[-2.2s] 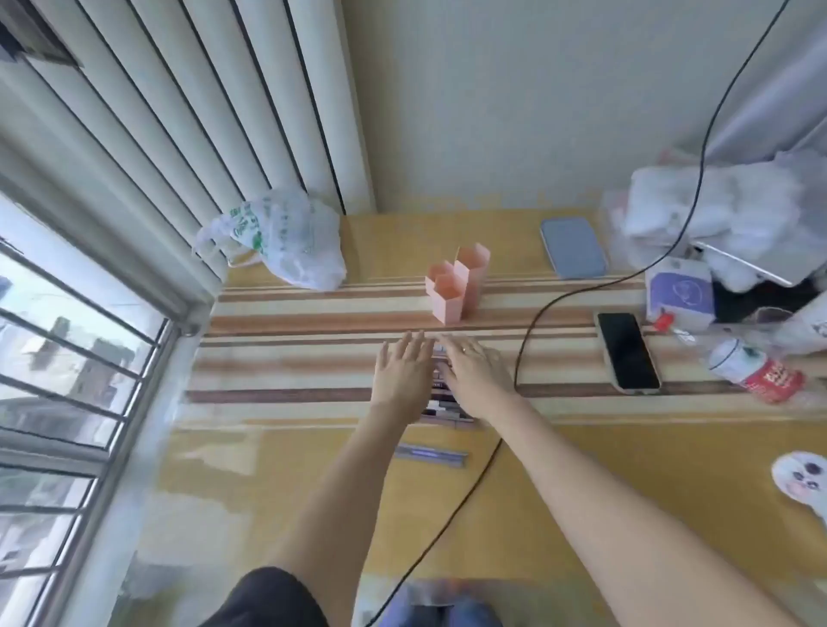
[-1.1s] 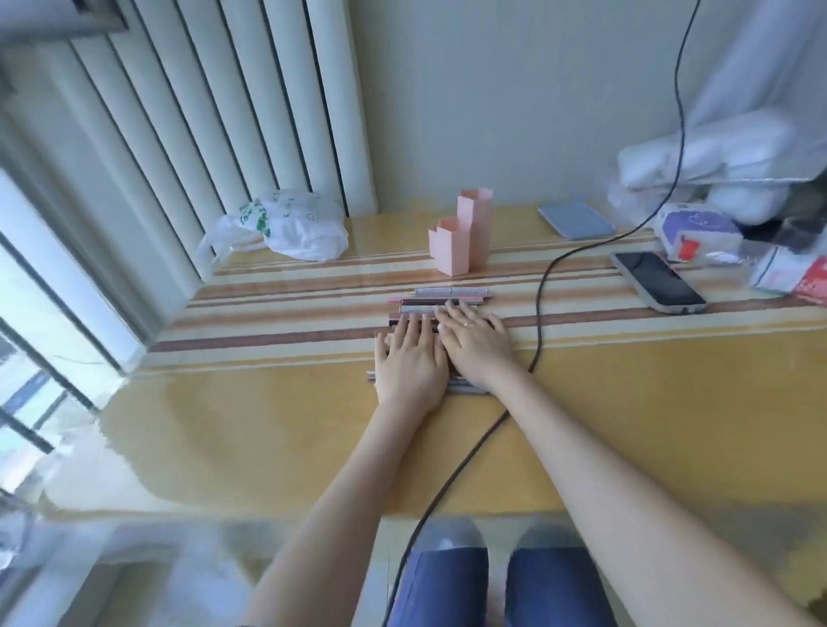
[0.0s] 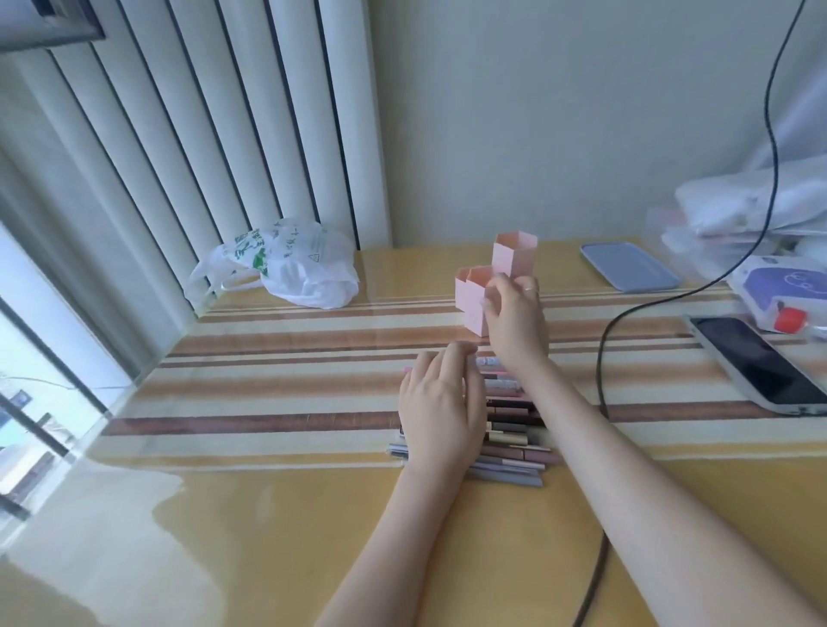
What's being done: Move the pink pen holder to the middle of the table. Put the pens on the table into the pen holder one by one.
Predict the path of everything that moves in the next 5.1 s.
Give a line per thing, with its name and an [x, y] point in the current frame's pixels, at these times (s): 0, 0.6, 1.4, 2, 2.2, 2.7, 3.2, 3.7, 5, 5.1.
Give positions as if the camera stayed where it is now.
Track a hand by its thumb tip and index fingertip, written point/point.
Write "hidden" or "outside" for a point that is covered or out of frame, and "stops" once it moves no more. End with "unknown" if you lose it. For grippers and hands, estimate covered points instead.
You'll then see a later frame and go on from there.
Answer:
pink hexagonal pen holder: [495, 282] [391, 305] [396, 303] [385, 319] [385, 325] [388, 313] [394, 312] [386, 313] stops
black pen with gold cap: hidden [445, 434] [445, 434] [451, 449] [451, 448] [405, 348] [423, 349] [407, 341] [395, 340] [395, 339]
thin gray pen with silver ends: hidden [455, 460] [455, 460] [455, 460] [455, 460] [455, 460] [455, 460] [455, 460] [464, 481] [458, 463]
left hand: [463, 357]/[474, 356] [414, 352]/[373, 330] [402, 337]/[373, 331] [390, 360]/[350, 337] [401, 364]/[354, 352] [390, 354]/[358, 328] [400, 357]/[366, 322] [395, 358]/[368, 320] [381, 355]/[352, 324] [381, 355]/[352, 325]
right hand: [487, 299]/[488, 296] [394, 324]/[382, 316] [407, 412]/[409, 405] [412, 454]/[419, 439] [412, 448]/[418, 442] [400, 336]/[392, 342] [409, 348]/[394, 314] [421, 317]/[412, 316] [432, 490]/[439, 473] [428, 468]/[430, 463]

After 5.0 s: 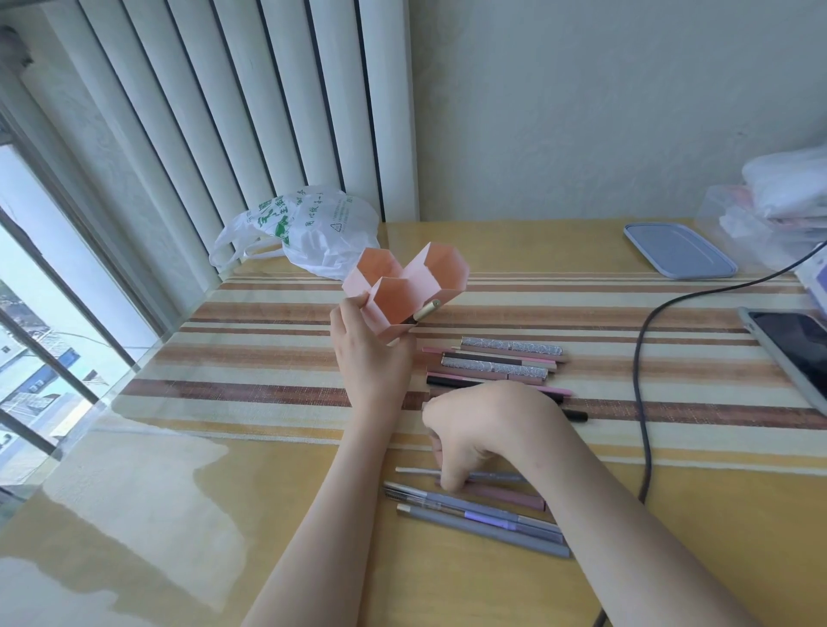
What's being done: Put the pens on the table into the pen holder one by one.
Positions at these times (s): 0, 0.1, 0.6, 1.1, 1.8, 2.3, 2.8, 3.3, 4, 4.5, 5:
thin gray pen with silver ends: [481, 476] [475, 456] [504, 236] [477, 279] [469, 273] [469, 270] [471, 268] hidden hidden hidden [464, 272]
mauve pen: [513, 496] [513, 496] [513, 496] [513, 496] [513, 496] [488, 464] [453, 322] [447, 291] [437, 299] [421, 299] [408, 299]
thin gray pen with silver ends: [478, 507] [478, 507] [478, 507] [478, 507] [478, 507] [478, 507] [478, 507] [478, 507] [478, 507] [478, 507] [471, 485]
left hand: [400, 332]/[371, 298] [400, 333]/[371, 299] [408, 334]/[377, 298] [412, 335]/[382, 307] [410, 334]/[377, 314] [413, 332]/[376, 311] [417, 329]/[377, 310] [422, 326]/[382, 303] [420, 330]/[391, 300] [423, 329]/[387, 304] [407, 331]/[375, 309]
right hand: [446, 477]/[454, 460] [442, 455]/[444, 449] [512, 218]/[557, 157] [483, 271]/[483, 274] [459, 475]/[479, 451] [430, 408]/[448, 417] [460, 333]/[414, 313] [447, 287]/[439, 274] [447, 266]/[465, 268] [423, 293]/[433, 304] unknown

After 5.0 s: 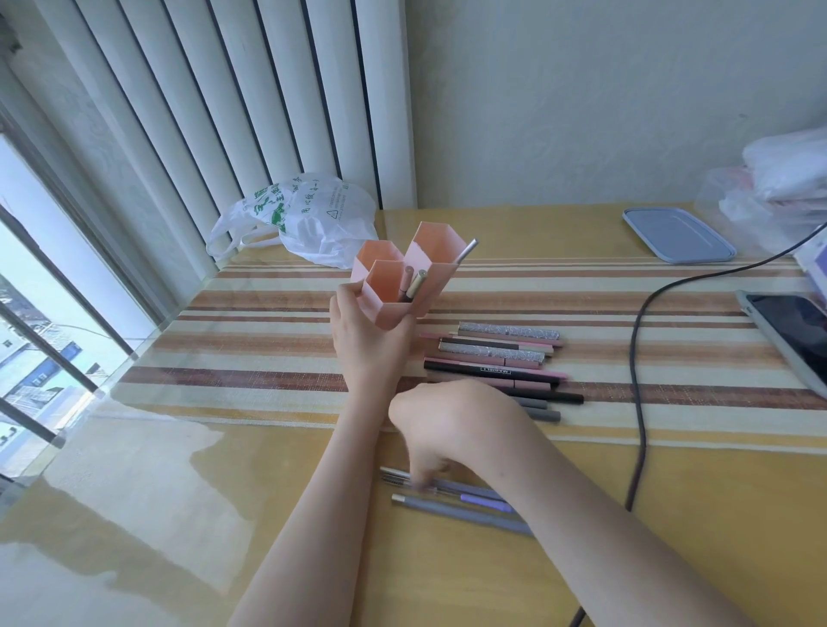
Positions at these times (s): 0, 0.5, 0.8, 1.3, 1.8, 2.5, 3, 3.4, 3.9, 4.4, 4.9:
thin gray pen with silver ends: [460, 256] [462, 256] [469, 259] [479, 266] [478, 264] [470, 261] stops
thin gray pen with silver ends: [468, 466] [462, 447] [428, 311] [492, 204] [507, 214] [461, 260] [468, 251] [469, 251] [460, 261] [472, 250] [469, 250]
purple and clear pen: [470, 498] [470, 498] [470, 498] [470, 498] [470, 498] [470, 498] [470, 498] [470, 390] [470, 262] [509, 210] [464, 264]

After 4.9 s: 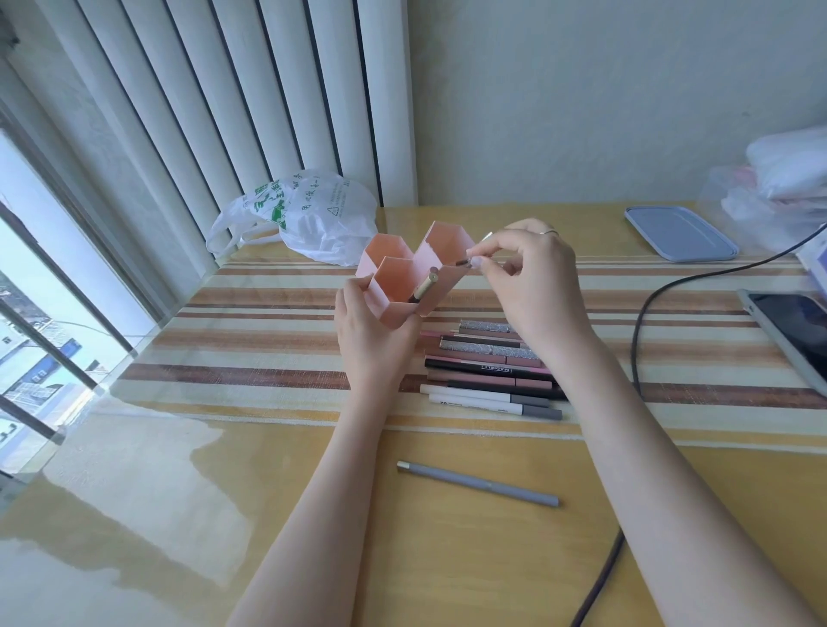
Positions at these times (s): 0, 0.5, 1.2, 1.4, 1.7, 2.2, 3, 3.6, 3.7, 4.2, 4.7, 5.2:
purple and clear pen: [467, 261] [463, 245] [462, 244] [462, 245] [461, 246] hidden hidden hidden hidden [465, 250] stops
thick gray pen with silver tip: [478, 483] [478, 483] [447, 440] [417, 325] [430, 294] [440, 263] [444, 241] [418, 285] stops
white pen with gray cap: [495, 406] [495, 406] [495, 406] [495, 406] [495, 406] [495, 406] [495, 406] [495, 406] [495, 406] [495, 406] [488, 406] [481, 388]
right hand: [478, 257]/[471, 254] [426, 424]/[438, 415] [418, 389]/[420, 395] [421, 313]/[413, 321] [448, 308]/[402, 291] [450, 267]/[431, 257] [468, 207]/[484, 193] [438, 260]/[427, 258] [451, 252]/[451, 250] [483, 403]/[495, 380] [486, 379]/[480, 369] [479, 377]/[489, 371]

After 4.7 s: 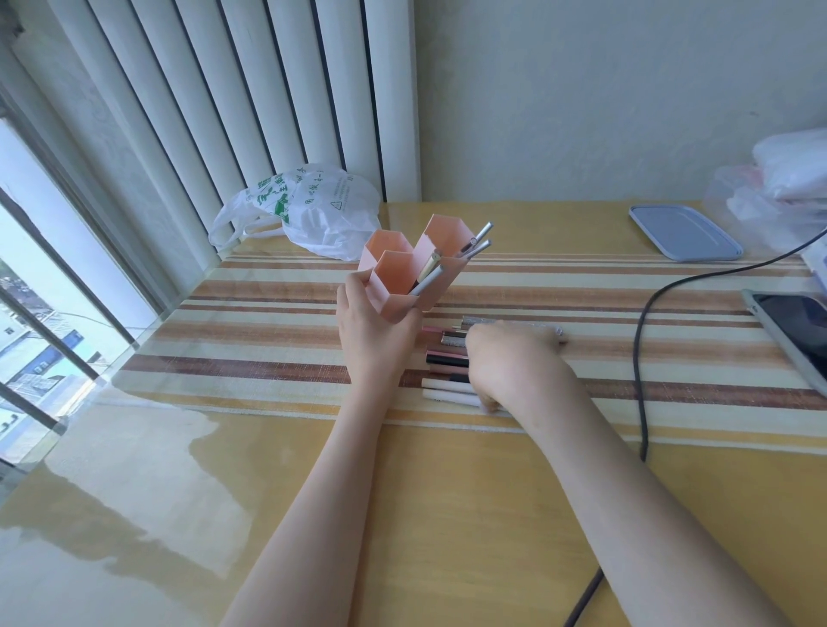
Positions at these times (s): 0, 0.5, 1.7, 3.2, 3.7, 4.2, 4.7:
pink hexagonal pen holder: [415, 264] [414, 264] [414, 266] [413, 264] [439, 275] [401, 305] [429, 306]
thin gray pen with silver ends: [474, 249] [473, 249] hidden [473, 248] [502, 272] [482, 310] hidden
thin gray pen with silver ends: [478, 237] [478, 236] hidden [475, 240] [504, 265] [487, 303] hidden
thick gray pen with silver tip: [424, 283] [423, 283] [429, 286] [418, 284] [438, 301] hidden hidden
white pen with gray cap: [488, 402] [482, 384] [441, 253] [423, 276] [445, 298] [409, 336] hidden
white pen with gray cap: [465, 387] [465, 387] [465, 387] [484, 394] [484, 393] [482, 388] [493, 407]
left hand: [410, 309]/[378, 279] [408, 309]/[378, 280] [412, 307]/[381, 274] [409, 308]/[375, 276] [433, 322]/[398, 296] [391, 349]/[365, 308] [430, 345]/[401, 305]
right hand: [488, 375]/[482, 365] [480, 373]/[490, 366] [441, 238]/[471, 229] [479, 385]/[479, 378] [470, 383]/[473, 378] [487, 367]/[462, 343] [513, 323]/[568, 304]

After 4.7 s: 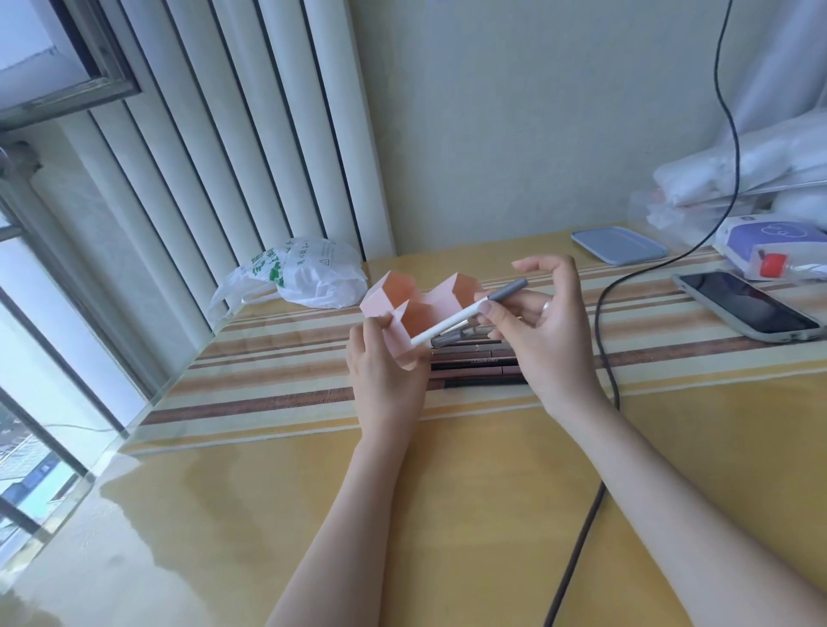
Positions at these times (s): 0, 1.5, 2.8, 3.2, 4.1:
thick gray pen with silver tip: hidden [419, 330] [429, 332] stops
white pen with gray cap: [468, 312] [420, 326] [431, 327] [438, 326] [430, 322]
slim black pen: [498, 380] [498, 375] [472, 294] [428, 321] [417, 322]
mauve pen: [481, 371] [481, 371] [481, 371] [480, 363] [479, 342]
left hand: [422, 348]/[393, 317] [412, 344]/[374, 324] [410, 341]/[380, 315] [422, 348]/[393, 321] [423, 348]/[386, 326]
right hand: [483, 301]/[518, 273] [537, 366]/[539, 356] [511, 282]/[528, 263] [471, 325]/[452, 308] [495, 328]/[491, 330]

